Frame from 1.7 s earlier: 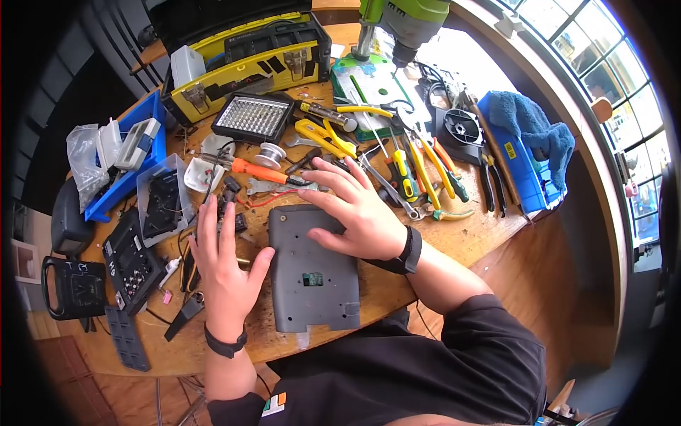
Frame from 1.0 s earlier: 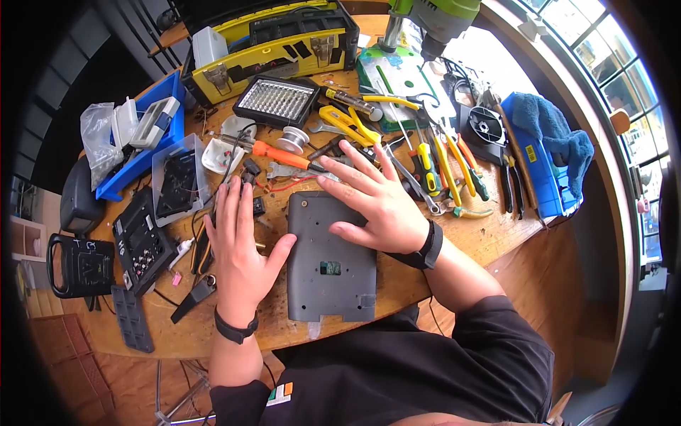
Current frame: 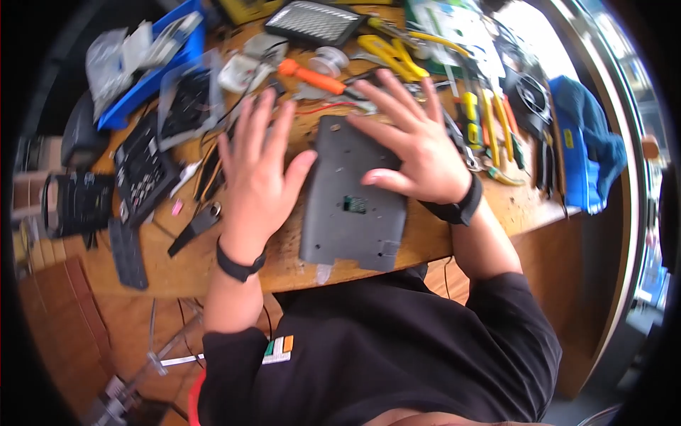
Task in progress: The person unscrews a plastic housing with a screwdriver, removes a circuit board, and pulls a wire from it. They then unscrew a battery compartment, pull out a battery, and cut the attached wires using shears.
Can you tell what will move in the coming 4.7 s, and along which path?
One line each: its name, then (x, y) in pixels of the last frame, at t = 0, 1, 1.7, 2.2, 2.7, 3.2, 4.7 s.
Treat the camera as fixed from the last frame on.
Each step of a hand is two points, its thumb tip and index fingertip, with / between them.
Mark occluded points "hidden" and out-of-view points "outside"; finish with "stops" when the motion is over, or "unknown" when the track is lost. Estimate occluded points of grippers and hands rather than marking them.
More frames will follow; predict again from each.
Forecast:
green and yellow screwdriver: hidden (421, 154) (524, 119) (420, 71) (361, 89) (355, 94) (333, 91)
left hand: (311, 154)/(291, 101) (307, 160)/(291, 122) (318, 168)/(311, 141) (321, 163)/(319, 136) (325, 171)/(323, 146) (323, 171)/(324, 148) (311, 157)/(307, 151)
right hand: (360, 180)/(359, 119) (424, 175)/(432, 148) (553, 117)/(549, 105) (422, 10)/(434, 25) (338, 48)/(368, 47) (339, 55)/(362, 48) (331, 64)/(335, 26)

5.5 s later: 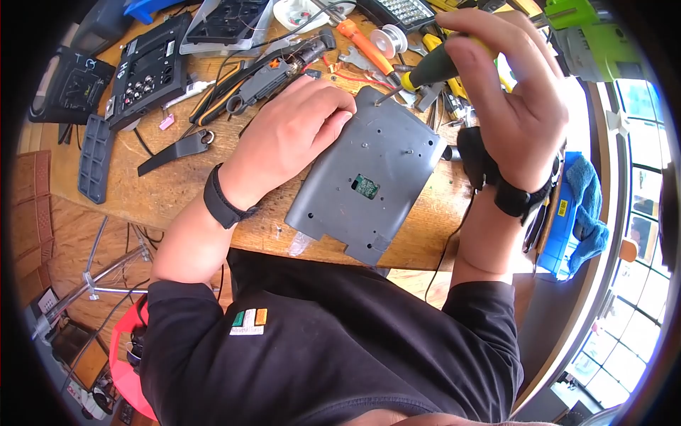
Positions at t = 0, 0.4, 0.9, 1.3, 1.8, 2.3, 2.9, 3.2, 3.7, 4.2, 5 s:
green and yellow screwdriver: (428, 71) (433, 74) (435, 73) (437, 74) (430, 71) (426, 72) (437, 74) (435, 78) (441, 77) (439, 78) (486, 59)
left hand: (344, 115)/(347, 108) (339, 120)/(348, 111) (339, 119)/(347, 112) (339, 119)/(346, 110) (340, 116)/(347, 110) (339, 117)/(346, 111) (341, 117)/(348, 110) (341, 120)/(348, 107) (339, 119)/(359, 98) (340, 122)/(354, 109) (338, 116)/(346, 105)
right hand: (445, 43)/(457, 28) (442, 40)/(458, 37) (447, 45)/(461, 33) (454, 39)/(459, 27) (447, 49)/(453, 21) (429, 40)/(452, 34) (451, 47)/(464, 36) (454, 57)/(460, 35) (454, 57)/(468, 46) (458, 66)/(463, 41) (497, 46)/(505, 39)

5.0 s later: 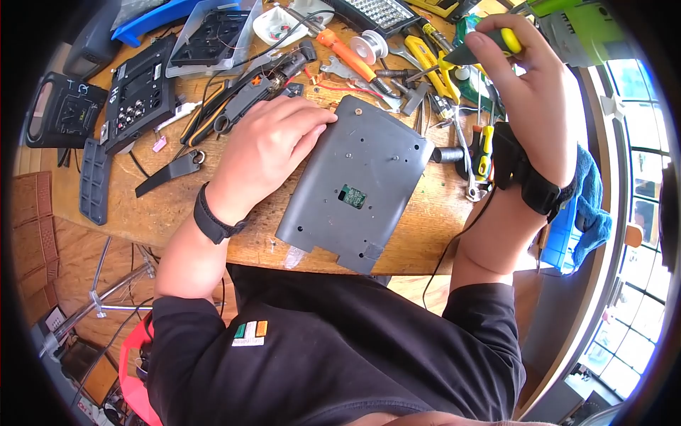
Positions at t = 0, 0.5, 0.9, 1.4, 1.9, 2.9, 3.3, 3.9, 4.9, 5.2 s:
green and yellow screwdriver: (462, 55) (437, 60) (432, 54) (429, 48) (455, 27) (397, 94) hidden hidden (522, 47) (542, 50)
left hand: (319, 129)/(326, 117) (319, 129)/(327, 119) (319, 130)/(328, 120) (319, 130)/(328, 119) (315, 130)/(326, 120) (311, 142)/(314, 133) (312, 137)/(317, 130) (313, 139)/(317, 131) (427, 32)/outside (422, 51)/outside
right hand: (472, 39)/(481, 31) (438, 46)/(450, 38) (443, 52)/(454, 45) (434, 24)/(454, 28) (493, 5)/(488, 0) (393, 101)/(390, 95) (386, 106)/(402, 99) (383, 102)/(402, 97) (487, 28)/(472, 26) (501, 25)/(470, 18)

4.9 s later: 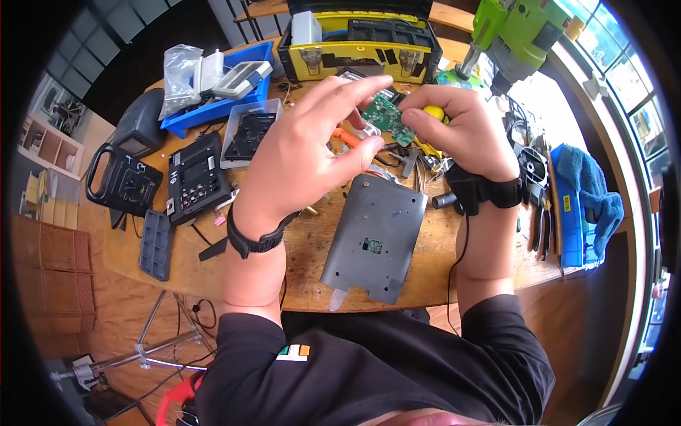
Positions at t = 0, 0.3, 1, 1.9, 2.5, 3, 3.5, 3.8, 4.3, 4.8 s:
green and yellow screwdriver: (432, 114) (432, 116) (427, 134) hidden hidden (482, 89) (541, 170) (515, 148) (501, 145) (503, 142)
small green circuit board: (388, 118) (379, 128) (370, 127) (370, 120) (368, 122) (359, 120) (365, 126) stops
left hand: (369, 139)/(386, 89) (369, 150)/(370, 103) (354, 145)/(333, 126) (326, 134)/(327, 142) (330, 131)/(323, 137) (325, 132)/(311, 140) (331, 137)/(319, 142) (327, 136)/(313, 142) (331, 139)/(321, 143) (335, 136)/(321, 143)
right hand: (405, 116)/(402, 115) (399, 119)/(392, 117) (385, 135)/(390, 130) (395, 108)/(401, 135) (386, 116)/(398, 131) (457, 107)/(454, 75) (615, 197)/(575, 160) (599, 186)/(564, 140) (591, 186)/(557, 141) (593, 178)/(565, 147)

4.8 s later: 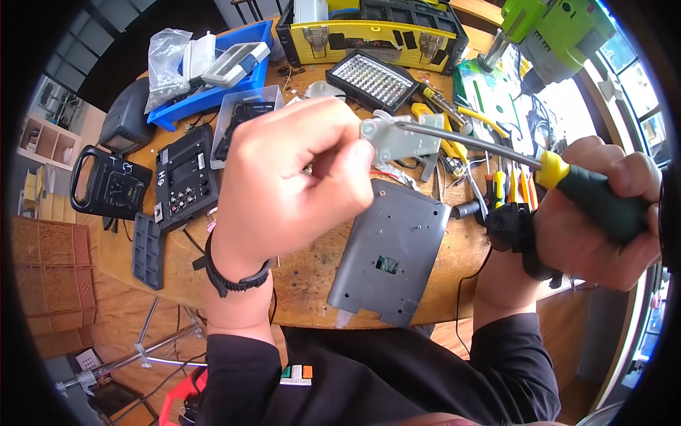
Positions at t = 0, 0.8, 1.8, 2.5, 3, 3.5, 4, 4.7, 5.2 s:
green and yellow screwdriver: (567, 178) (486, 134) (489, 142) (508, 147) (507, 149) (504, 167) (507, 177) (492, 159) (481, 148)
small green circuit board: (402, 137) (431, 88) (428, 160) (416, 117) (415, 121) (415, 141) (423, 162) (414, 149) (408, 144)
left hand: (356, 152)/(337, 162) (371, 128)/(379, 140) (384, 173)/(402, 111) (379, 156)/(368, 74) (380, 156)/(374, 81) (381, 168)/(372, 102) (374, 159)/(363, 147) (364, 140)/(372, 155) (356, 152)/(351, 170)
right hand: (648, 245)/(636, 208) (441, 115)/(432, 125) (456, 142)/(454, 144) (441, 148)/(451, 85) (442, 145)/(447, 90) (427, 160)/(448, 103) (440, 162)/(458, 140) (460, 115)/(439, 149) (431, 141)/(439, 147)

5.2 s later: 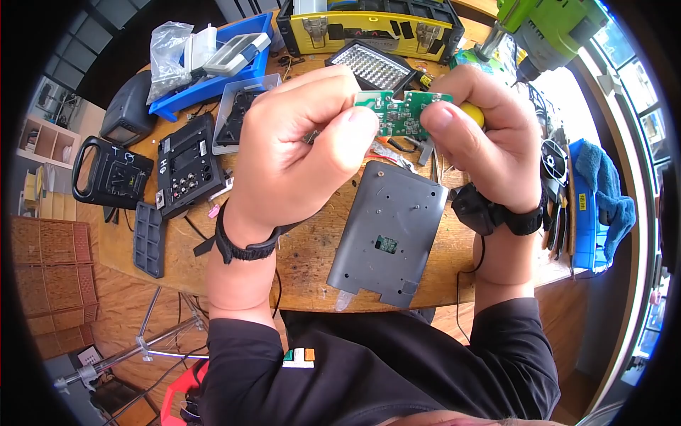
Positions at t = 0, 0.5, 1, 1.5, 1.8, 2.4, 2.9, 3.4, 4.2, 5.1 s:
green and yellow screwdriver: (470, 115) (460, 114) (456, 122) (454, 121) (455, 121) (508, 154) (526, 160) (480, 175) (385, 175) (390, 167)
small green circuit board: (401, 113) (397, 111) (397, 115) (398, 114) (398, 114) (423, 168) (394, 207) (387, 218) stops
left hand: (353, 119)/(348, 140) (380, 123)/(361, 132) (380, 125)/(354, 128) (377, 123)/(355, 129) (383, 124)/(359, 128) (408, 178)/(373, 178) (371, 224)/(380, 203) (365, 227)/(375, 203) (350, 215)/(376, 202) (350, 216)/(377, 202)
right hand: (422, 108)/(431, 117) (415, 116)/(427, 112) (403, 122)/(427, 113) (401, 123)/(427, 111) (401, 123)/(427, 111) (506, 71)/(500, 42) (573, 129)/(586, 56) (503, 107)/(519, 51) (410, 81)/(409, 127) (424, 76)/(424, 125)

